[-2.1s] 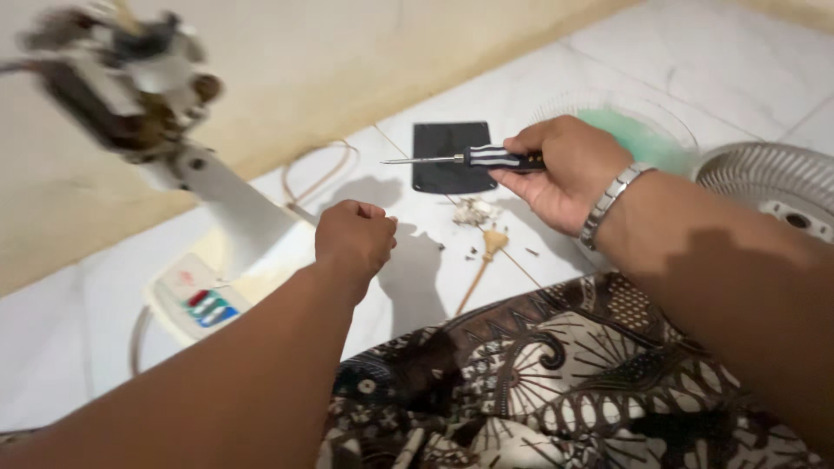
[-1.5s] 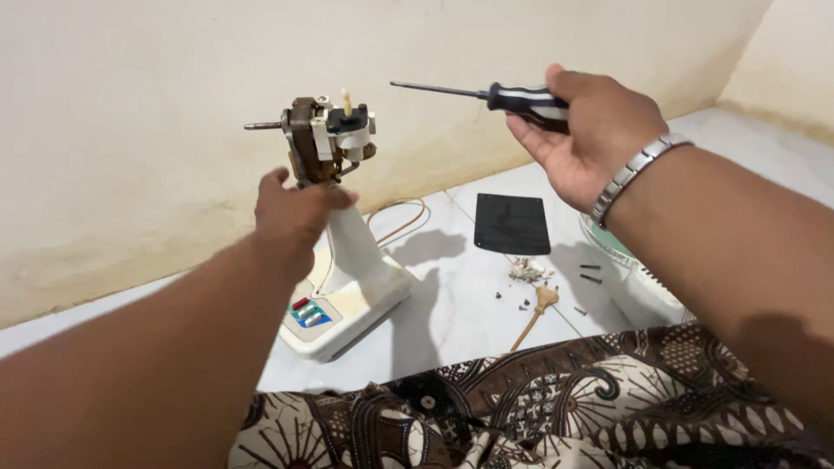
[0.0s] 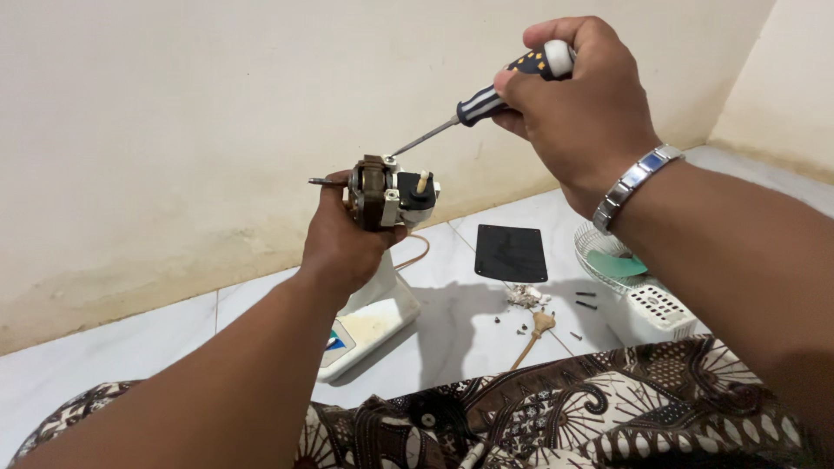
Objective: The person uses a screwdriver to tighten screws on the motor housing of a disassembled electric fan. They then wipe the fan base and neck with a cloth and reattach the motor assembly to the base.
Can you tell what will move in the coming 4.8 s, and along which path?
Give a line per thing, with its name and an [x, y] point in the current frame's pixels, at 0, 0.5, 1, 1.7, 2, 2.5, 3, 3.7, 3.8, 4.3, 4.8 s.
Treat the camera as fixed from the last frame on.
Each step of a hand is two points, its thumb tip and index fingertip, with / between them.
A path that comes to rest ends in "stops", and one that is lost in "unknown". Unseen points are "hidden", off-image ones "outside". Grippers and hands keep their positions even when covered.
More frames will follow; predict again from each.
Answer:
screwdriver with black and white handle: [477, 107] [471, 91] [465, 98] [455, 81] [473, 97] [488, 109] [482, 116] [490, 135] [491, 144] [482, 147] [476, 147]
white fan stand with exposed motor: [378, 245] [382, 248] [379, 250] [383, 252] [383, 252] [391, 257] [381, 247] [380, 247] [379, 248] stops
left hand: [407, 231]/[362, 180] [407, 235]/[367, 183] [406, 236]/[368, 187] [416, 239]/[372, 185] [412, 241]/[371, 189] [414, 245]/[377, 191] [401, 238]/[364, 191] [404, 240]/[375, 190] [403, 242]/[378, 193] [397, 241]/[370, 188] [396, 244]/[369, 192]
right hand: [502, 79]/[529, 45] [485, 60]/[514, 10] [483, 74]/[505, 22] [457, 65]/outside [491, 93]/[479, 37] [506, 102]/[503, 49] [502, 108]/[510, 62] [496, 141]/[512, 93] [501, 149]/[518, 102] [489, 150]/[506, 101] [483, 153]/[500, 107]

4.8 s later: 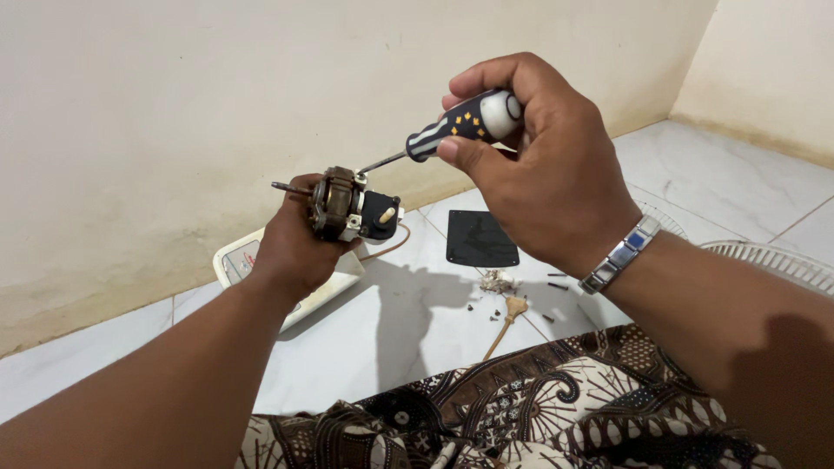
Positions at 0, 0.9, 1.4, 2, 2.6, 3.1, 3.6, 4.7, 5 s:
screwdriver with black and white handle: [434, 141] [415, 120] [425, 121] [431, 134] [440, 133] [447, 128] [448, 127] [437, 133] [437, 131]
right hand: [441, 147]/[458, 97] [418, 120]/[434, 60] [446, 124]/[429, 37] [443, 131]/[453, 48] [450, 100]/[472, 52] [478, 109]/[491, 42] [471, 91]/[495, 46] [465, 97]/[490, 40] [467, 98]/[493, 50]

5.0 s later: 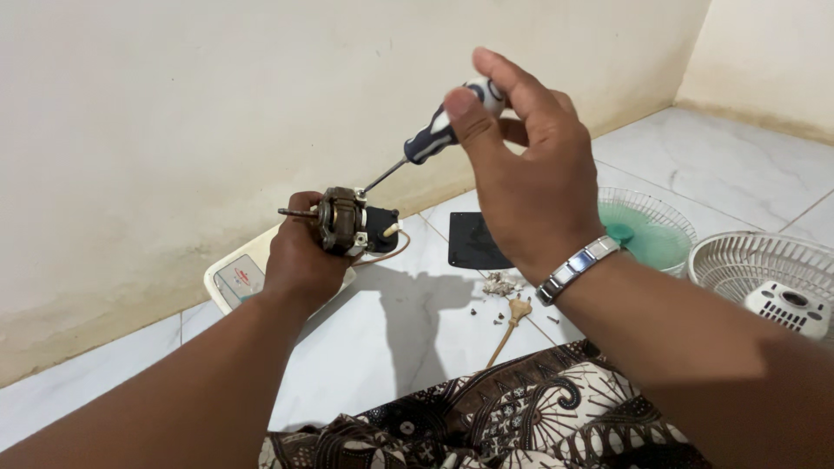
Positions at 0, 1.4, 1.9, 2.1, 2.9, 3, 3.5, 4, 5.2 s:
screwdriver with black and white handle: [427, 141] [414, 133] [419, 130] [417, 127] [405, 126] [411, 129] stops
right hand: [455, 107]/[480, 59] [443, 105]/[455, 53] [440, 89]/[452, 30] [442, 83]/[457, 30] [430, 88]/[440, 42] [433, 85]/[437, 35] [440, 76]/[446, 18] [438, 80]/[446, 44] [440, 92]/[446, 45]

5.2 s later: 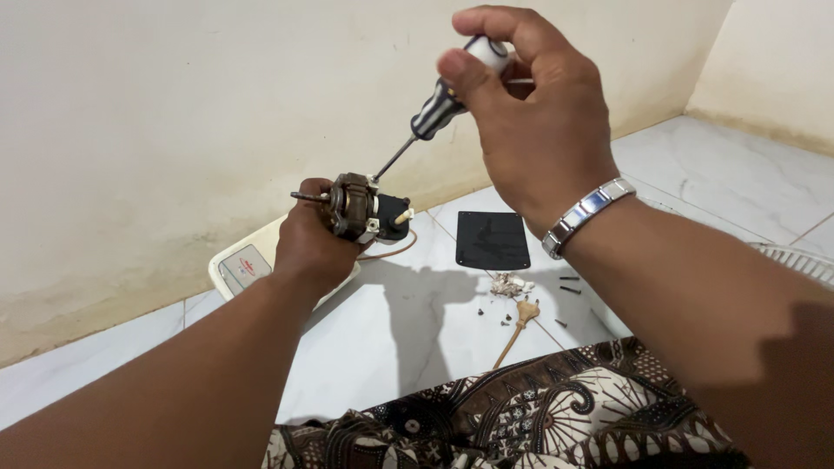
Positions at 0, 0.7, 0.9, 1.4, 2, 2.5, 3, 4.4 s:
screwdriver with black and white handle: [434, 115] [434, 111] [435, 112] [436, 111] [427, 115] [424, 110] [455, 99] [460, 231]
right hand: [465, 76]/[471, 27] [463, 68]/[481, 33] [464, 58]/[469, 12] [460, 65]/[471, 10] [444, 71]/[458, 32] [446, 61]/[453, 13] [480, 26]/[483, 35] [371, 176]/[389, 179]

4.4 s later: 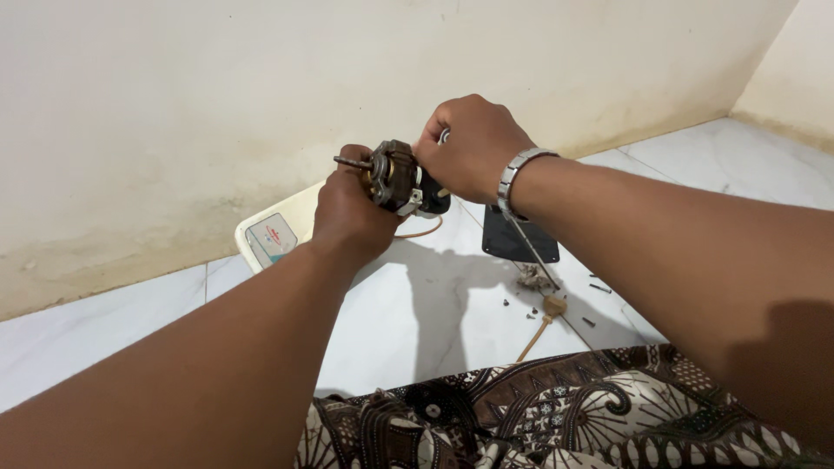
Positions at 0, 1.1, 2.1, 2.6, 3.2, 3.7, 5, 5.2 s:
screwdriver with black and white handle: [506, 215] [558, 251] [540, 333] [537, 317] [545, 308] [537, 305] [549, 333] [554, 326]
white fan stand with exposed motor: [380, 208] [375, 196] [368, 215] [401, 213] [417, 211] [406, 212] stops
small metal screw: hidden [503, 182] [498, 283] [492, 263] [496, 249] [494, 241] [499, 307] hidden
left hand: [417, 204]/[376, 169] [405, 198]/[364, 153] [389, 201]/[357, 151] [424, 177]/[382, 140] [435, 166]/[405, 141] [401, 254]/[409, 253] [485, 313]/[500, 308] [482, 313]/[493, 323]
right hand: [416, 147]/[434, 153] [512, 185]/[508, 187] [507, 285]/[500, 282] [501, 261]/[496, 259] [505, 248]/[501, 249] [504, 240]/[499, 242] [502, 297]/[499, 303] [505, 283]/[505, 287]

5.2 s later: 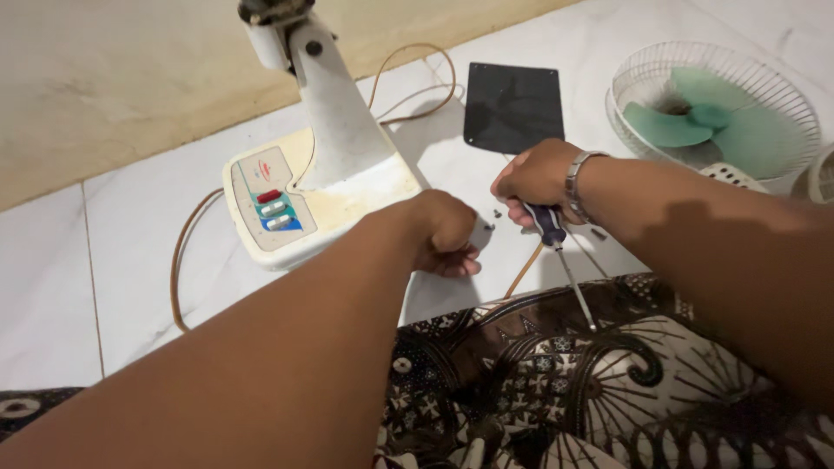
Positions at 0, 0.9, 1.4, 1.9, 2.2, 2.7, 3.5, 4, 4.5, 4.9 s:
screwdriver with black and white handle: [554, 240] [534, 182] [465, 235] [455, 262] [458, 267] stops
small crumpled white cloth: hidden [554, 193] [554, 193] [554, 193] [554, 193] [554, 193] [550, 174] [561, 121] [477, 158] [394, 173]
small metal screw: hidden hidden hidden hidden hidden hidden hidden [499, 111] [443, 127] [392, 141]
left hand: [466, 229]/[479, 239] [446, 219]/[449, 214] [385, 258]/[388, 246] [385, 278]/[378, 266] [386, 276]/[387, 262] [411, 238]/[409, 234] [472, 201]/[479, 199] [480, 100]/[498, 128] [444, 136]/[450, 138] [350, 163]/[366, 158]
right hand: [494, 189]/[494, 195] [580, 132]/[570, 147] [504, 255]/[488, 229] [487, 279]/[476, 245] [489, 283]/[480, 247] [519, 228]/[511, 218] [546, 189]/[532, 176] [540, 118]/[537, 113] [470, 145]/[459, 120] [420, 155]/[429, 143]

